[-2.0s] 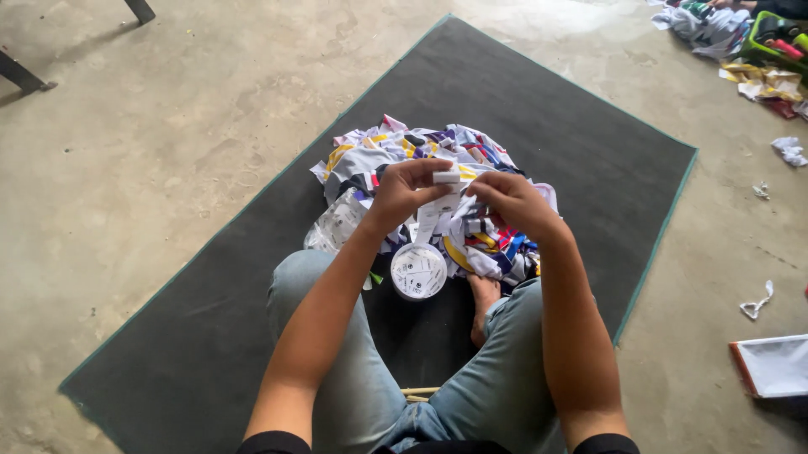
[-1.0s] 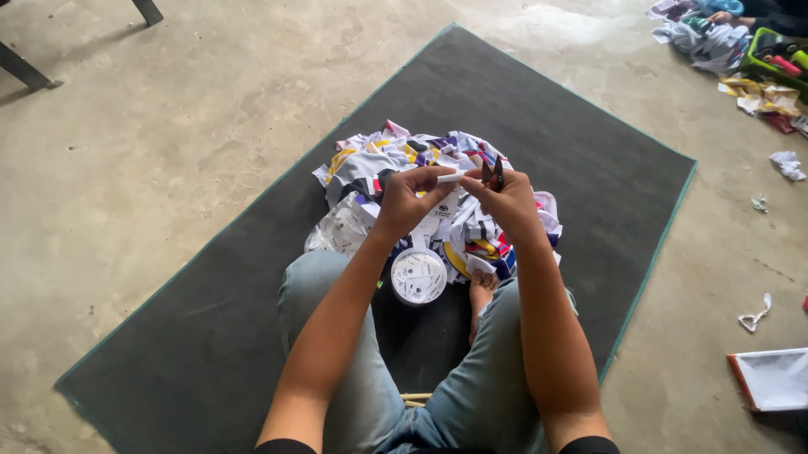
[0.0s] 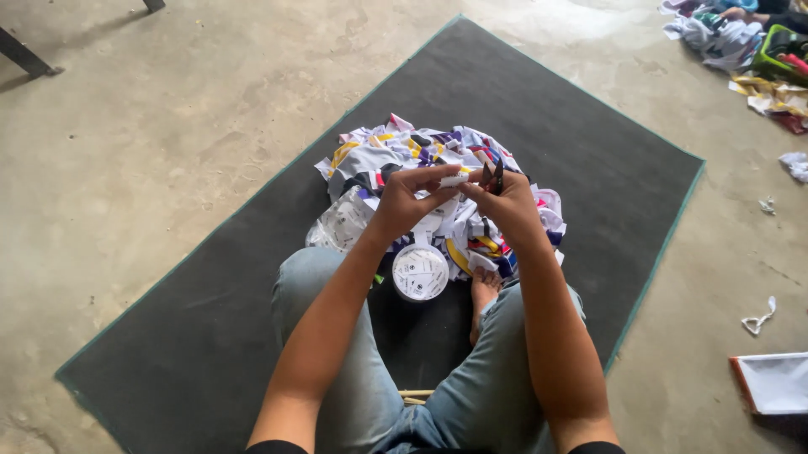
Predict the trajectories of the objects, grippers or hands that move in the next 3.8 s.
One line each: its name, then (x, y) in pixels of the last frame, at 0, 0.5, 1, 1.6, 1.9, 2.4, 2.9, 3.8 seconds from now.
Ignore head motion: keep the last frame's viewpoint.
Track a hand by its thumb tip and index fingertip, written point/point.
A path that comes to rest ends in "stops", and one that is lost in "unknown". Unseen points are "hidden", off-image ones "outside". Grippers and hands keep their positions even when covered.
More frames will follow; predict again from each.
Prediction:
black thread snips: (492, 178) (487, 180) (490, 180) (497, 180) (495, 181) (479, 196) (470, 200) (470, 200)
white printed label strip: (452, 182) (449, 189) (454, 211) (449, 199) (448, 204) (446, 211) stops
left hand: (457, 193)/(459, 162) (456, 201)/(461, 162) (461, 198)/(468, 167) (454, 202)/(455, 160) (456, 207)/(457, 160) (448, 213)/(449, 168) stops
right hand: (461, 187)/(466, 181) (460, 194)/(463, 191) (461, 193)/(466, 190) (482, 185)/(489, 190) (487, 188)/(495, 194) (486, 200)/(490, 197) (472, 201)/(478, 195) (473, 204)/(477, 198)

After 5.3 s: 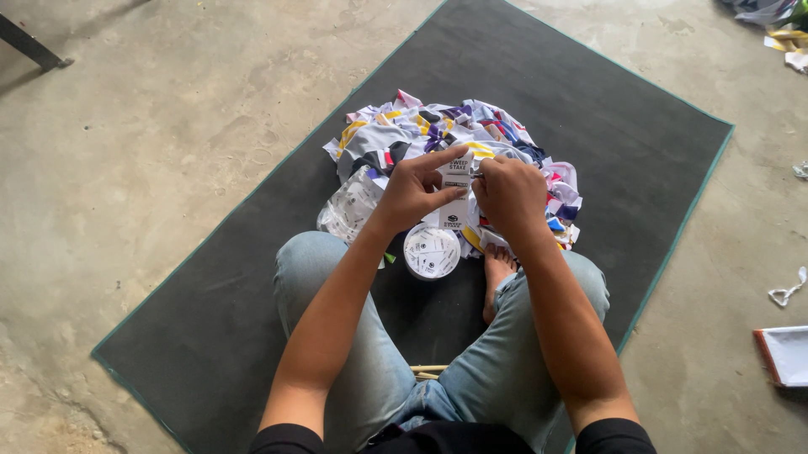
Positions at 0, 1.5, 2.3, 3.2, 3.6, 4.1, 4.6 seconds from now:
black thread snips: (476, 175) (477, 171) (513, 160) (528, 236) (482, 246) (465, 249) (445, 239)
white printed label strip: (454, 189) (450, 186) (448, 179) (350, 203) (358, 212) (369, 218) (383, 221)
short white label piece: hidden hidden hidden (500, 258) (459, 247) hidden hidden
left hand: (460, 192)/(464, 140) (451, 190)/(453, 141) (450, 189)/(454, 143) (347, 209)/(354, 195) (355, 218)/(359, 202) (367, 224)/(374, 205) (382, 212)/(391, 190)
right hand: (480, 180)/(484, 173) (485, 177)/(489, 175) (476, 171)/(472, 170) (515, 240)/(523, 244) (472, 246)/(476, 251) (449, 251)/(455, 252) (428, 230)/(425, 228)

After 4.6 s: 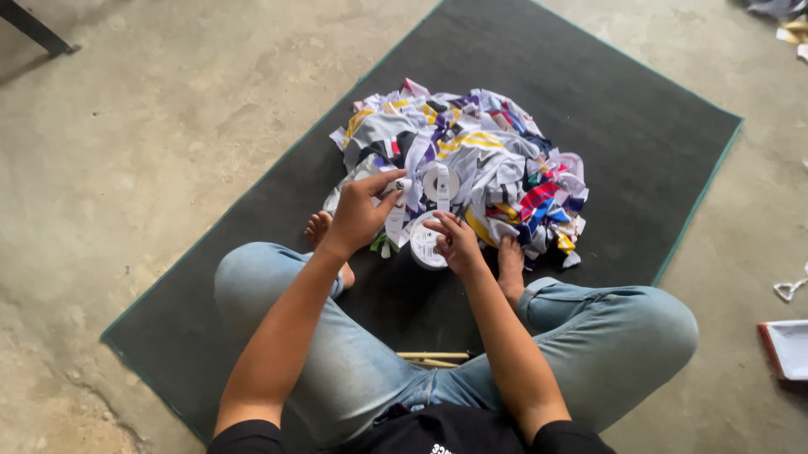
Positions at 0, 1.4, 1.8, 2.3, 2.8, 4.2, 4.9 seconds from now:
black thread snips: (457, 224) (525, 121) (515, 132) (472, 180) (476, 187) (503, 149) (491, 165)
white printed label strip: (399, 202) (475, 142) (473, 142) (453, 150) (429, 147) (458, 173) (451, 165)
left hand: (397, 192)/(408, 170) (478, 153)/(457, 107) (479, 157)/(458, 107) (452, 141)/(428, 100) (414, 133)/(393, 102) (459, 155)/(460, 133) (442, 133)/(443, 123)
right hand: (440, 215)/(437, 214) (482, 137)/(486, 117) (483, 149)/(485, 124) (480, 195)/(472, 177) (490, 202)/(485, 169) (467, 171)/(465, 134) (459, 186)/(446, 168)

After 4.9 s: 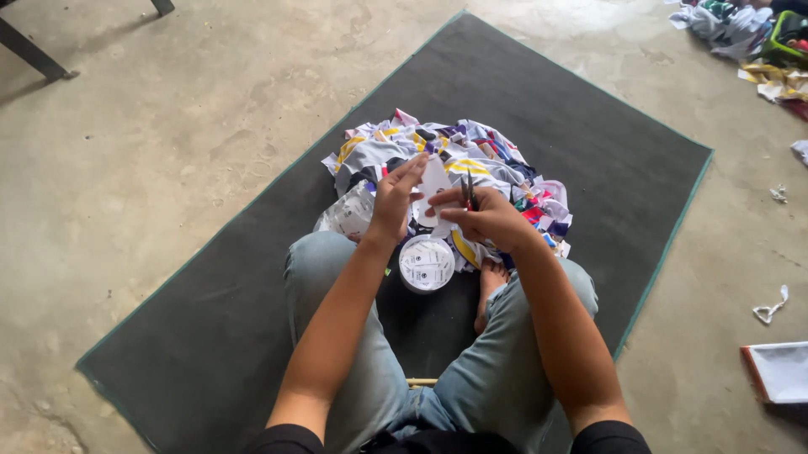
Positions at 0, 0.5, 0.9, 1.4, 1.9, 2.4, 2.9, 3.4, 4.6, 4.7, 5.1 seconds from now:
black thread snips: (470, 193) (463, 212) (461, 196) (474, 225) (491, 202) (521, 174) (511, 189) (491, 210) (501, 199) (501, 199) (493, 199)
white printed label strip: (433, 193) (422, 199) (433, 219) (415, 201) (443, 205) (472, 193) (479, 213) (453, 189) (459, 203) stops
left hand: (424, 162)/(425, 153) (409, 155)/(383, 155) (449, 178)/(455, 178) (384, 151)/(393, 138) (427, 157)/(434, 153) (461, 188)/(469, 200) (454, 207)/(475, 169) (440, 184)/(439, 154) (464, 213)/(464, 169) (460, 207)/(460, 167) (458, 199)/(458, 164)
right hand: (440, 213)/(428, 195) (436, 239)/(424, 225) (435, 219)/(426, 204) (448, 255)/(426, 247) (460, 216)/(434, 196) (489, 184)/(469, 162) (476, 204)/(459, 196) (459, 229)/(445, 226) (472, 217)/(470, 207) (472, 217)/(471, 208) (465, 216)/(466, 211)

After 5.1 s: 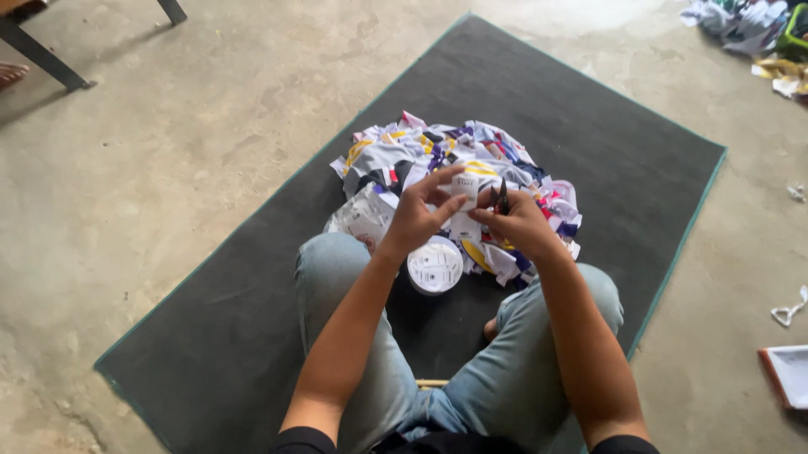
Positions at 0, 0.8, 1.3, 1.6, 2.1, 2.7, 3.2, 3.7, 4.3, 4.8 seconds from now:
black thread snips: (500, 198) (495, 197) (498, 195) (494, 198) (501, 195) (516, 191) (510, 192) (491, 199) (484, 205) (484, 204)
white printed label strip: (465, 198) (462, 199) (457, 193) (457, 199) (455, 204) (457, 206) (457, 210) (463, 214) stops
left hand: (465, 199)/(465, 164) (469, 199)/(469, 170) (460, 200)/(459, 161) (461, 206)/(460, 168) (458, 210)/(456, 170) (463, 209)/(460, 167) (464, 212)/(462, 170) (471, 216)/(472, 175) stops
right hand: (472, 216)/(474, 211) (469, 214)/(472, 209) (467, 211)/(471, 205) (466, 214)/(468, 208) (503, 177)/(491, 198) (503, 175)/(508, 188) (501, 177)/(509, 194) (513, 183)/(506, 195) (503, 184)/(495, 189) (502, 182)/(495, 189)

